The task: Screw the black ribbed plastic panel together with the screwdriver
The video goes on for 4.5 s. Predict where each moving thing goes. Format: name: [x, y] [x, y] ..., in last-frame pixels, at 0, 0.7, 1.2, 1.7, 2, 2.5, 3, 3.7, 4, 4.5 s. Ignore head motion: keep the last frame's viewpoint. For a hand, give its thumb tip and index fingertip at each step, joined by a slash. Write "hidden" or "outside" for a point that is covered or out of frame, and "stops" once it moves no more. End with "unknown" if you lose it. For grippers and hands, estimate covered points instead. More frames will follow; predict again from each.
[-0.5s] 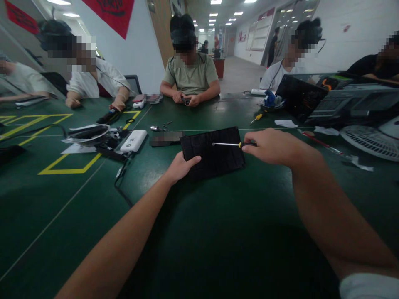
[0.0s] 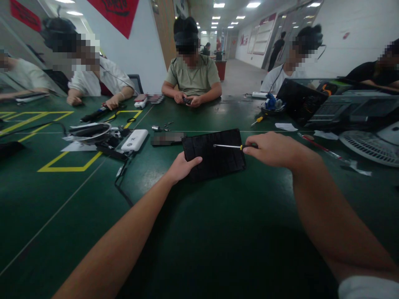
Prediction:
right hand: [245, 148]/[246, 152] [243, 146]/[247, 154] [248, 144]/[250, 145] [247, 144]/[247, 142] [246, 146]/[246, 143] [245, 146]/[246, 145] [243, 146]/[245, 149] [243, 145]/[251, 152] [242, 144]/[249, 152] [247, 149]/[247, 146]

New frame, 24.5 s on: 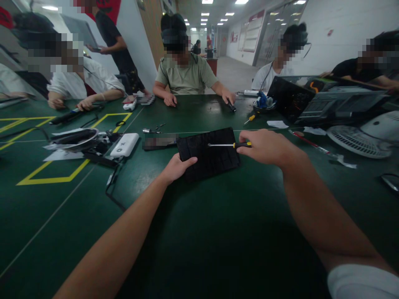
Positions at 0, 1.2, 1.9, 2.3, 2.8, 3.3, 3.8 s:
right hand: [238, 148]/[242, 145] [238, 147]/[242, 150] [235, 146]/[240, 153] [235, 146]/[241, 153] [239, 153]/[240, 149] [238, 149]/[240, 148] [236, 146]/[243, 154]

